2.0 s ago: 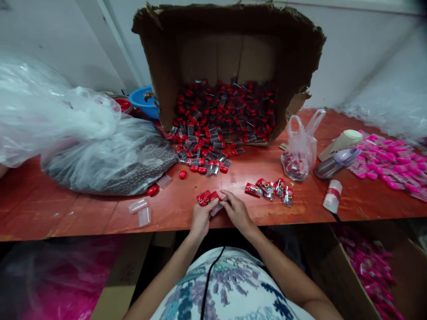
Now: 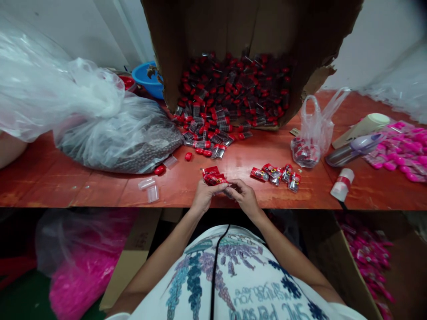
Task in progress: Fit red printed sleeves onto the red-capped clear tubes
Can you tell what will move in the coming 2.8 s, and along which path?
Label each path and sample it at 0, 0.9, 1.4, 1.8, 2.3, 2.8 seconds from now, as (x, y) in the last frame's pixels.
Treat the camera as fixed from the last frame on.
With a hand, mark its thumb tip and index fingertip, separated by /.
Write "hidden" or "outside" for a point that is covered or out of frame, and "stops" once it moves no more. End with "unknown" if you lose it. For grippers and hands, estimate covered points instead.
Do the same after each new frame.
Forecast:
stack of red printed sleeves: (211, 174) (212, 174) (212, 173) (217, 176) (220, 183) (215, 183)
red-capped clear tube: (231, 185) (233, 184) (233, 186) (235, 183) (233, 185) (254, 172)
red printed sleeve: (218, 180) (221, 175) (221, 177) (226, 178) (227, 182) (254, 172)
left hand: (228, 185)/(223, 178) (228, 183)/(222, 177) (228, 182)/(223, 178) (231, 187)/(227, 181) (233, 189)/(231, 185) (224, 183)/(221, 179)
right hand: (227, 189)/(226, 184) (232, 188)/(229, 179) (232, 191)/(229, 179) (232, 190)/(232, 177) (232, 190)/(230, 182) (242, 183)/(243, 174)

